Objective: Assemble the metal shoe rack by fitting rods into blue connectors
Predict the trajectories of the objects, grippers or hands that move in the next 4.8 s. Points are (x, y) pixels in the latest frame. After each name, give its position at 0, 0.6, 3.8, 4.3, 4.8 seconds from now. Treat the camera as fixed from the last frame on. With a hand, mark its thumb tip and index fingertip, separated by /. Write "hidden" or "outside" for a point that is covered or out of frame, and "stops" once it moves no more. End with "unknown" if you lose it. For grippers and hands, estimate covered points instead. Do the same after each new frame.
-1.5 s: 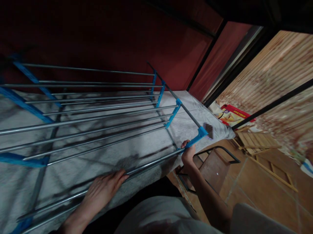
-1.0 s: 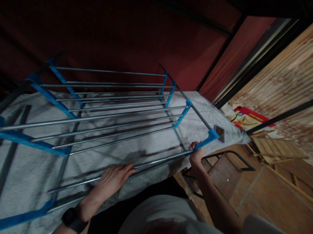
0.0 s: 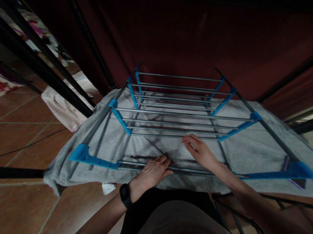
thin metal rod: (174, 168) (168, 166) hidden hidden hidden
left hand: (171, 171)/(170, 163) (124, 173)/(128, 164) unknown
right hand: (186, 144)/(182, 145) (153, 136)/(149, 137) (157, 137)/(156, 136) stops

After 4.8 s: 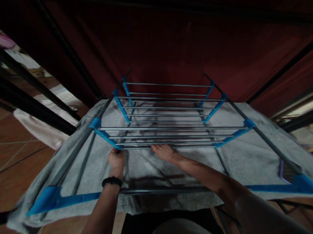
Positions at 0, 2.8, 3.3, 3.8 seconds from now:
right hand: (152, 151)/(152, 150) (220, 138)/(221, 134) (218, 140)/(221, 134) (212, 147)/(213, 144)

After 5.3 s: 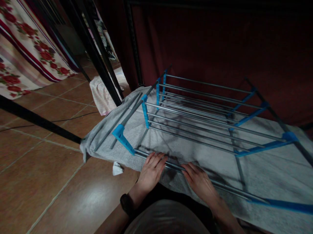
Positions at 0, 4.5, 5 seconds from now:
thick metal rod: (188, 170) (217, 180) (216, 176)
right hand: (185, 172)/(180, 168) (257, 186)/(245, 181) (261, 186)/(247, 180)

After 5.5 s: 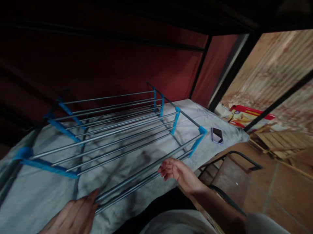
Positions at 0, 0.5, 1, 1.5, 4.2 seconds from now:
thick metal rod: (145, 173) (143, 172) (140, 171) (141, 170) (142, 166)
right hand: (170, 161)/(165, 168) (129, 190)/(118, 186) (127, 186)/(116, 184) (131, 181)/(118, 182) (153, 197)/(141, 200)

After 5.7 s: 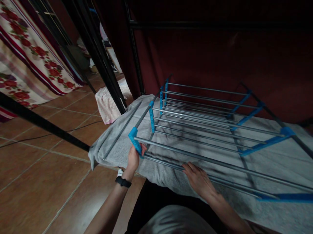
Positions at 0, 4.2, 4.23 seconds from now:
thin metal rod: (192, 172) (182, 167) (182, 167)
left hand: (136, 143)/(143, 151) (174, 178)/(180, 173) (174, 178)/(180, 173)
right hand: (186, 171)/(182, 168) (195, 178)/(194, 174) (197, 179)/(196, 174)

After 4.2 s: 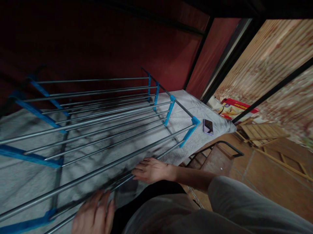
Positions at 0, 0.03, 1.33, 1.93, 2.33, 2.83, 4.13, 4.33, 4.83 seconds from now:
thin metal rod: (117, 185) (118, 185) (109, 192) (114, 185) (103, 210) (109, 187) (127, 175) (127, 175) (123, 177)
left hand: (113, 204)/(119, 191) (113, 204)/(119, 191) (89, 208)/(102, 202) (109, 187)/(114, 181) (95, 218)/(98, 211) (122, 178)/(126, 171) (140, 172)/(142, 168) stops
right hand: (134, 181)/(135, 175) (136, 180)/(136, 174) (185, 137)/(185, 134) (181, 143)/(180, 141) (181, 145)/(181, 141) (180, 145)/(179, 142) stops

